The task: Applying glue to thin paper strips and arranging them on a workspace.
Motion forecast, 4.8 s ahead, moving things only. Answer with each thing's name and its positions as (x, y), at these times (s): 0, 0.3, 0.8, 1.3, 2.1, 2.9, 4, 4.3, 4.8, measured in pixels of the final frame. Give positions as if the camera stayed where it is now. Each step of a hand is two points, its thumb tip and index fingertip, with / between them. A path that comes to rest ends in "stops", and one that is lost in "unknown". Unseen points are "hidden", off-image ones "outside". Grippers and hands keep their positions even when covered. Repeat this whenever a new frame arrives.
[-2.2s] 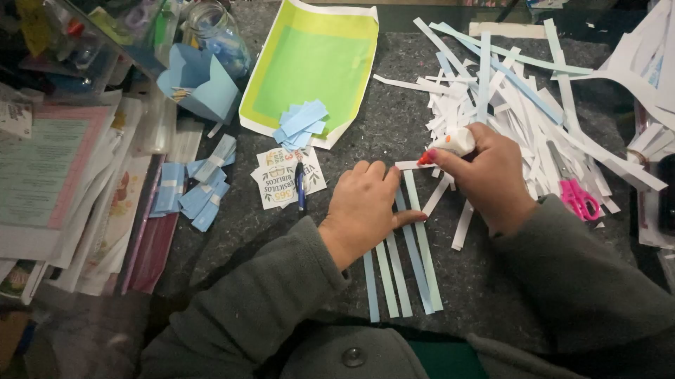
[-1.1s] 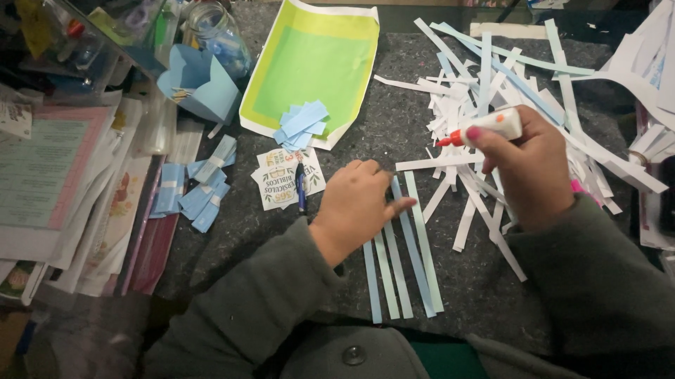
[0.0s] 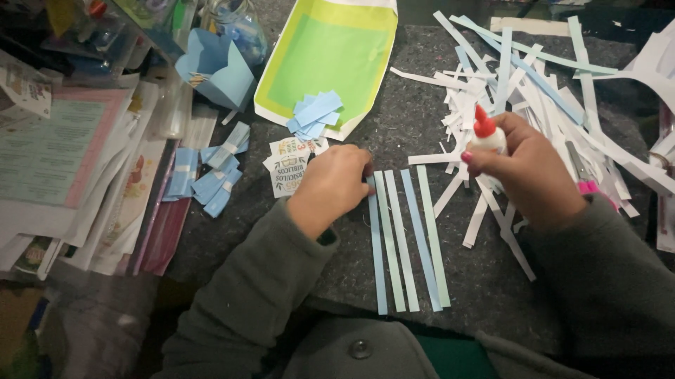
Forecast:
white glue bottle with red cap: (487, 142) (480, 151) (438, 210) (432, 198) (504, 185) (453, 186) (468, 180) (459, 180) (457, 180)
blue paper strip: (377, 244) (377, 244) (371, 246) (370, 248) (428, 246) (435, 227) (444, 218) (437, 223) (443, 229)
left hand: (370, 191)/(363, 177) (369, 189)/(364, 176) (368, 179)/(365, 166) (376, 177)/(373, 163) (419, 173)/(408, 155) (411, 161)/(397, 141) (399, 151)/(402, 135) (395, 149)/(398, 134) (404, 191)/(412, 168)
right hand: (469, 155)/(473, 141) (461, 166)/(464, 146) (432, 232)/(427, 194) (420, 212)/(442, 190) (468, 212)/(480, 195) (429, 204)/(439, 191) (438, 198)/(448, 187) (430, 201)/(440, 189) (435, 202)/(441, 185)

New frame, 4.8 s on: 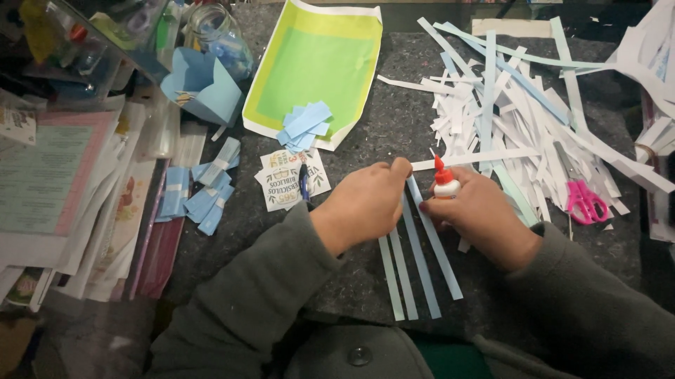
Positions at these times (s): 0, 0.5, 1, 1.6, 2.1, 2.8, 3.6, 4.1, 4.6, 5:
white glue bottle with red cap: (445, 184) (443, 185) (440, 190) (441, 189) (455, 176) (453, 177) (485, 154) (456, 152) (451, 152) (486, 163)
blue paper strip: (432, 234) (433, 232) (427, 233) (425, 233) (424, 234) (423, 235) (419, 242) stops
white paper strip: (470, 158) (470, 158) (470, 158) (470, 158) (470, 158) (477, 160) (444, 163) (444, 163) (428, 165) (462, 167)
left hand: (393, 197)/(401, 174) (386, 196)/(400, 173) (383, 191)/(399, 172) (383, 181)/(393, 163) (386, 188)/(399, 169) (384, 185)/(397, 170) (382, 159)/(386, 147) (379, 159)/(381, 148) stops
right hand: (425, 207)/(430, 190) (424, 209)/(430, 190) (418, 212)/(424, 196) (416, 212)/(423, 196) (434, 196)/(440, 179) (438, 193)/(441, 171) (471, 172)/(483, 156) (461, 163)/(460, 153) (449, 169)/(448, 155) (464, 191)/(477, 166)

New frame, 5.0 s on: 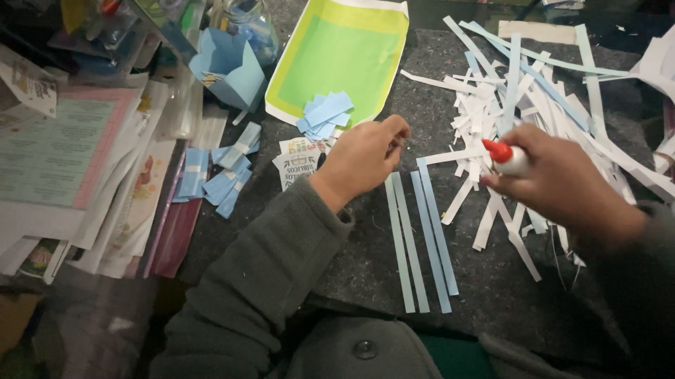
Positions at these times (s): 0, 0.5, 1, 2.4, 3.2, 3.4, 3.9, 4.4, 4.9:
white glue bottle with red cap: (508, 158) (467, 163) (434, 154) (398, 134) (395, 138) stops
pale green paper strip: (399, 244) (399, 244) (399, 244) (408, 238) (474, 218) (472, 217) (465, 219) stops
left hand: (399, 147)/(401, 136) (442, 193)/(451, 152) (434, 161)/(448, 134) (422, 128)/(400, 138) (419, 135)/(394, 143) stops
right hand: (484, 185)/(498, 161) (453, 187)/(459, 145) (439, 183)/(462, 118) (409, 250)/(422, 249) (474, 216)/(479, 226) (471, 215)/(472, 224) (466, 216)/(469, 227) (465, 213)/(484, 231) (488, 211)/(470, 189)

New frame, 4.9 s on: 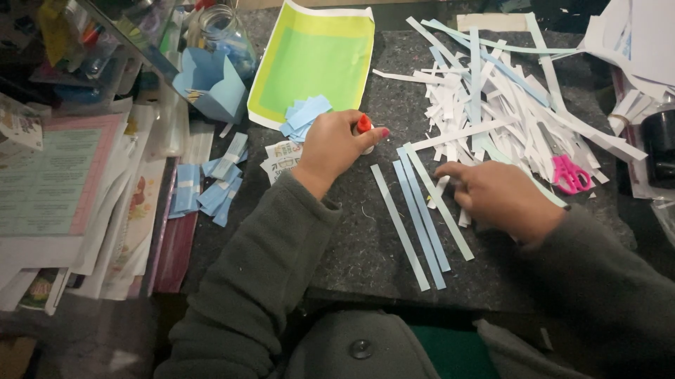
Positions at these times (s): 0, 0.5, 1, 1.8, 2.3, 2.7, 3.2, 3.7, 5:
left hand: (385, 133)/(361, 140) (386, 140)/(358, 140) (374, 176)/(355, 152) (418, 203)/(416, 175) (413, 201)/(416, 177) (414, 202)/(419, 175) (414, 208)/(410, 180) (422, 216)/(416, 163) (421, 224)/(408, 166)
right hand: (459, 192)/(441, 175) (459, 177)/(455, 166) (430, 188)/(435, 189) (430, 198)/(435, 198) (437, 224)/(454, 225) (436, 221)/(447, 222) (438, 225)/(447, 226) (436, 231)/(445, 226) (436, 211)/(443, 199)

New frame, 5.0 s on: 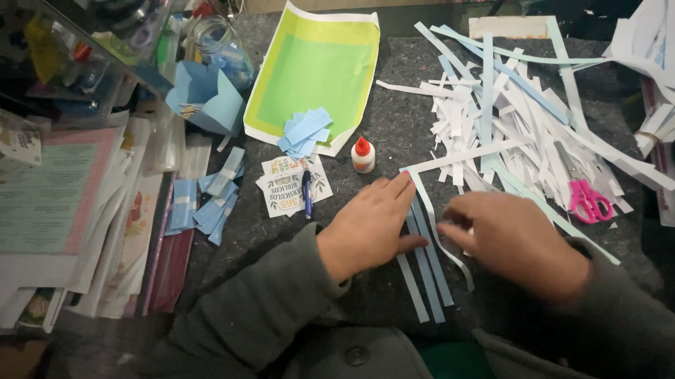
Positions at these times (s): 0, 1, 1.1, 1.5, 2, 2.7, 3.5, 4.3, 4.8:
left hand: (423, 246)/(410, 184) (425, 254)/(401, 188) (427, 253)/(401, 187) (432, 250)/(405, 186) (415, 225)/(400, 149) (408, 224)/(397, 151) (400, 215)/(395, 154) (402, 214)/(414, 182) (401, 216)/(415, 184)
right hand: (439, 233)/(447, 220) (429, 204)/(415, 179) (429, 203)/(415, 179) (432, 202)/(413, 179) (436, 200)/(422, 174) (457, 219)/(433, 182) (444, 223)/(424, 216) (440, 231)/(426, 220) (468, 211)/(450, 202)

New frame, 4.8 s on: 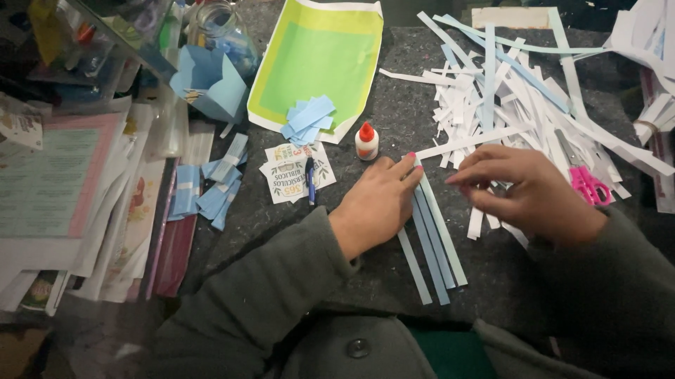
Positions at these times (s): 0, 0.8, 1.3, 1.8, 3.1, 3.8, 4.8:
blue paper strip: (424, 239) (424, 239) (424, 249) (438, 253) (455, 215) stops
left hand: (404, 203)/(418, 170) (390, 179)/(398, 124) (414, 187)/(395, 170) (407, 175)/(398, 172) (416, 185)/(421, 156) (416, 185)/(421, 152) (416, 185)/(426, 156)
right hand: (471, 196)/(453, 187) (418, 237)/(440, 228) (432, 248)/(444, 238) (444, 247)/(453, 241) (437, 170)/(444, 163) (435, 172)/(444, 162) (432, 171)/(443, 167)

